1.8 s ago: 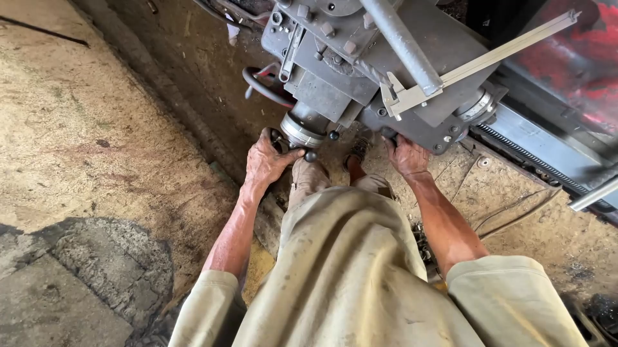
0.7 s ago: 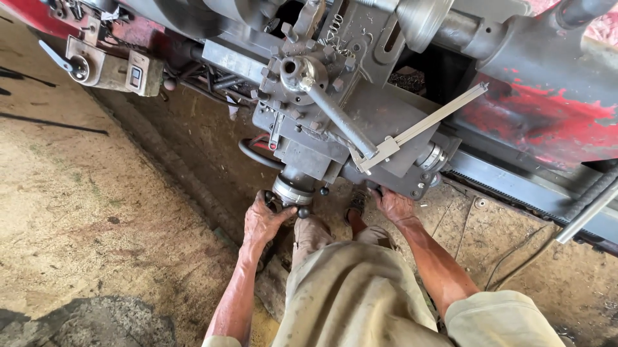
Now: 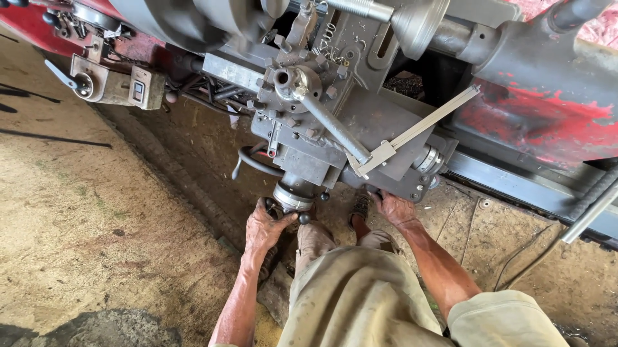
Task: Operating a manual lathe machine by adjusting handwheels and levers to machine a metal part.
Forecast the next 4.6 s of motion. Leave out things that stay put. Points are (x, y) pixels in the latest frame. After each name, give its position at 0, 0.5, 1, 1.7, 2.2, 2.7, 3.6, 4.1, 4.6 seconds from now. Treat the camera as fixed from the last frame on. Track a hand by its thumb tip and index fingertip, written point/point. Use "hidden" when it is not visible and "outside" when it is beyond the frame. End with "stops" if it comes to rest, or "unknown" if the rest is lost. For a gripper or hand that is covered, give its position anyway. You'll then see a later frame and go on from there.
cross-slide ball crank with silver dial: (291, 205) (288, 204) (287, 204) (284, 203) (283, 202) (281, 203) (285, 203) (298, 218) (298, 218)
lever with black ball knob: (373, 190) (371, 190) (369, 189) (367, 189) (368, 191) (371, 196) (377, 194) (409, 218) (409, 218)
silver compound slide dial knob: (430, 160) (430, 160) (430, 160) (430, 160) (430, 160) (430, 160) (430, 160) (430, 160) (441, 173)
left hand: (295, 214)/(271, 209) (293, 212)/(269, 207) (291, 211)/(267, 206) (289, 209)/(264, 203) (283, 215)/(263, 203) (263, 206)/(261, 204) (251, 207)/(254, 211) (276, 177)/(287, 176) (281, 186)/(278, 197)
right hand: (373, 198)/(382, 192) (370, 194)/(379, 188) (370, 195)/(377, 187) (367, 194)/(375, 188) (364, 188)/(376, 190) (367, 194)/(377, 199) (368, 197)/(377, 204) (399, 174)/(426, 147) (421, 165)/(428, 164)

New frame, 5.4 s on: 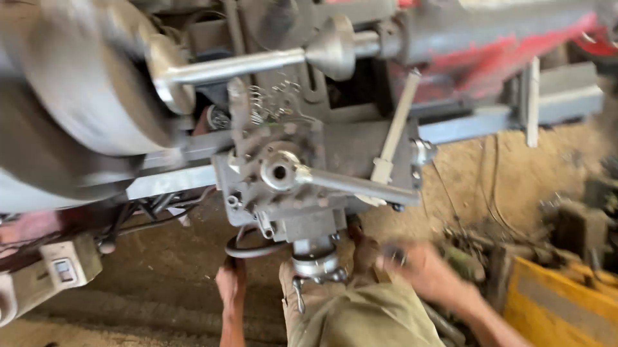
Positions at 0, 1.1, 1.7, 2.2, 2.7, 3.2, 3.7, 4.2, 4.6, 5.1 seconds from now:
cross-slide ball crank with silver dial: (317, 273) (327, 270) (329, 270) (324, 274) (337, 253) (339, 242) (333, 243) (311, 258) (302, 265) (301, 268)
red-spoked carriage handwheel: (256, 244) (270, 237) (268, 238) (277, 238) stops
lever with black ball knob: (397, 205) (397, 205) (397, 205) (397, 205) (397, 205) (402, 179) (394, 179) (377, 190) (375, 193) (374, 196)
left hand: (242, 259)/(246, 259) (273, 262)/(276, 268) (269, 247)/(267, 234) (286, 268)/(292, 269) (347, 272)/(337, 269) (352, 268)/(335, 269) (351, 269)/(335, 272) (352, 268)/(326, 266) (356, 265)/(325, 267) (358, 264)/(324, 268)
right hand: (379, 257)/(379, 252) (332, 303)/(323, 293) (364, 275)/(362, 293) (332, 295)/(315, 285) (407, 230)/(405, 217) (402, 206)/(412, 197) (396, 202)/(406, 195) (398, 198)/(409, 194) (394, 200)/(406, 199) (394, 203)/(404, 201)

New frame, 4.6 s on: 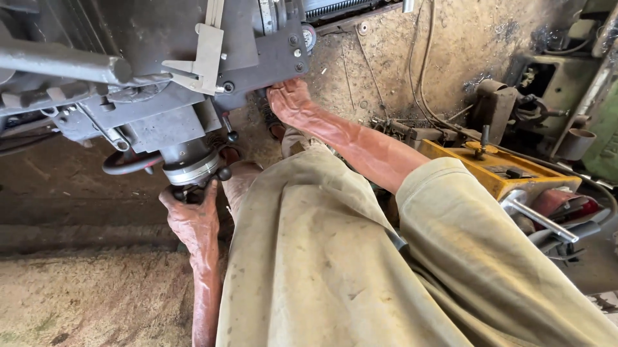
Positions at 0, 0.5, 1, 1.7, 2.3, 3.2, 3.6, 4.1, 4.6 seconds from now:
cross-slide ball crank with silver dial: (195, 179) (193, 180) (194, 180) (195, 180) (190, 180) (182, 180) (182, 180) (179, 182) (176, 183)
lever with black ball knob: (269, 92) (268, 95) (269, 94) (269, 94) (267, 95) (263, 92) (259, 92) stops
left hand: (212, 180)/(174, 186) (214, 179)/(175, 188) (213, 181)/(175, 190) (211, 180)/(178, 192) (204, 181)/(175, 192) (199, 184)/(169, 195) (197, 184)/(168, 195) (192, 185)/(164, 196) (190, 185)/(162, 196)
right hand: (277, 100)/(292, 97) (276, 103)/(290, 100) (283, 93)/(295, 89) (261, 97)/(271, 86) (263, 99)/(266, 83) (263, 99)/(270, 89) (260, 100)/(267, 89) stops

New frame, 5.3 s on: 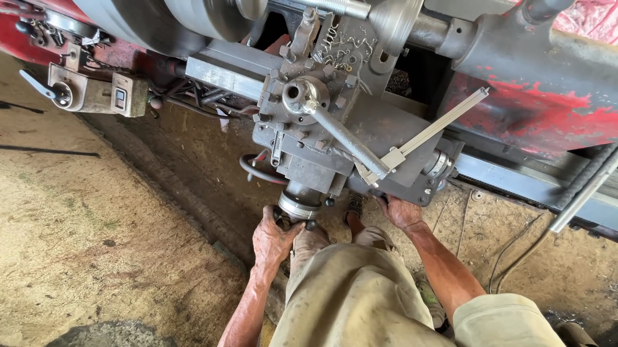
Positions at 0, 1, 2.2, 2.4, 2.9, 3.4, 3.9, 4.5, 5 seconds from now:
cross-slide ball crank with silver dial: (295, 214) (290, 211) (289, 213) (289, 212) (289, 211) (287, 208) stops
lever with black ball knob: (379, 194) (374, 192) (372, 192) (372, 191) (371, 189) (368, 188) (366, 182) stops
left hand: (305, 223)/(279, 215) (298, 223)/(272, 215) (299, 222)/(272, 213) (298, 223)/(271, 215) (294, 223)/(271, 214) (294, 221)/(269, 213) (293, 217)/(267, 210) (290, 216)/(260, 203) (290, 216)/(257, 200)
right hand: (376, 201)/(384, 197) (371, 197)/(381, 194) (370, 196)/(379, 192) (367, 194)/(378, 192) (365, 195)/(375, 194) (362, 195)/(375, 192) (365, 194)/(372, 180) (364, 195)/(367, 184) (361, 193)/(368, 186)

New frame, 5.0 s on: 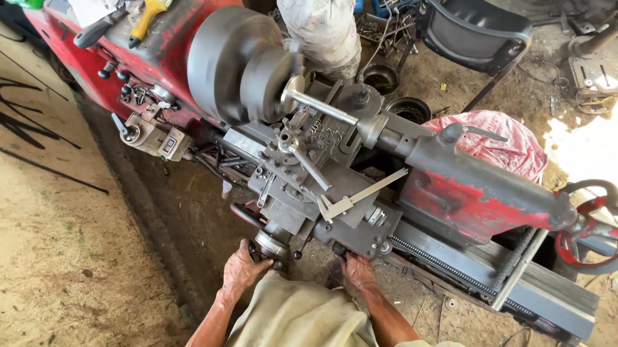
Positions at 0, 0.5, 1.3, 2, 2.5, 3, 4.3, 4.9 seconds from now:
cross-slide ball crank with silver dial: (269, 251) (266, 245) (263, 240) (261, 237) (260, 239) (260, 244) (260, 244) (281, 264)
red-spoked carriage handwheel: (250, 216) (250, 216) (250, 216) (250, 216) (250, 216) (244, 213) (254, 230) (262, 224)
lever with black ball knob: (339, 250) (337, 251) (335, 255) (335, 252) (335, 250) (346, 266) (375, 284) (375, 284)
left hand: (273, 261)/(248, 243) (270, 259)/(244, 242) (267, 256)/(246, 244) (257, 260)/(244, 241) (250, 260)/(242, 265) (258, 236)/(264, 229) (266, 260)/(267, 261) (269, 227)/(273, 233)
right hand: (337, 257)/(343, 253) (334, 257)/(340, 250) (333, 255)/(343, 252) (329, 254)/(340, 241) (330, 251)/(339, 261) (325, 266)/(345, 251) (295, 274)/(297, 281) (261, 288)/(265, 279)

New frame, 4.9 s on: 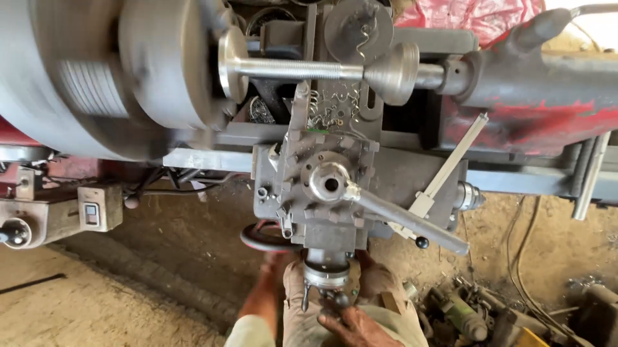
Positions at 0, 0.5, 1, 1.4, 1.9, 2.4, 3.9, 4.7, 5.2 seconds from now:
cross-slide ball crank with silver dial: (326, 287) (340, 294) (338, 284) (345, 288) (331, 283) (342, 284) (346, 284) (345, 285) (344, 289)
red-spoked carriage handwheel: (270, 237) (281, 240) (282, 235) (277, 237) (289, 245) stops
lever with black ball knob: (420, 242) (420, 242) (420, 242) (420, 242) (420, 242) (420, 242) (420, 242) (409, 223) (392, 221)
silver compound slide dial knob: (467, 197) (467, 197) (467, 197) (467, 197) (467, 197) (467, 197) (496, 202) (484, 162) hidden
left hand: (280, 236)/(286, 237) (302, 258)/(301, 258) (312, 250)/(323, 247) (290, 245)/(286, 246) (272, 264)/(279, 264) (322, 280)/(307, 286) (357, 306)/(329, 276) (360, 301)/(328, 295) (363, 299)/(327, 290)
right hand: (322, 332)/(316, 310) (314, 325)/(317, 292) (312, 304)/(323, 283) (322, 311)/(325, 326) (327, 288)/(323, 281) (422, 313)/(423, 295) (476, 220)/(512, 198) (426, 223)/(432, 225) (441, 202)/(444, 203)

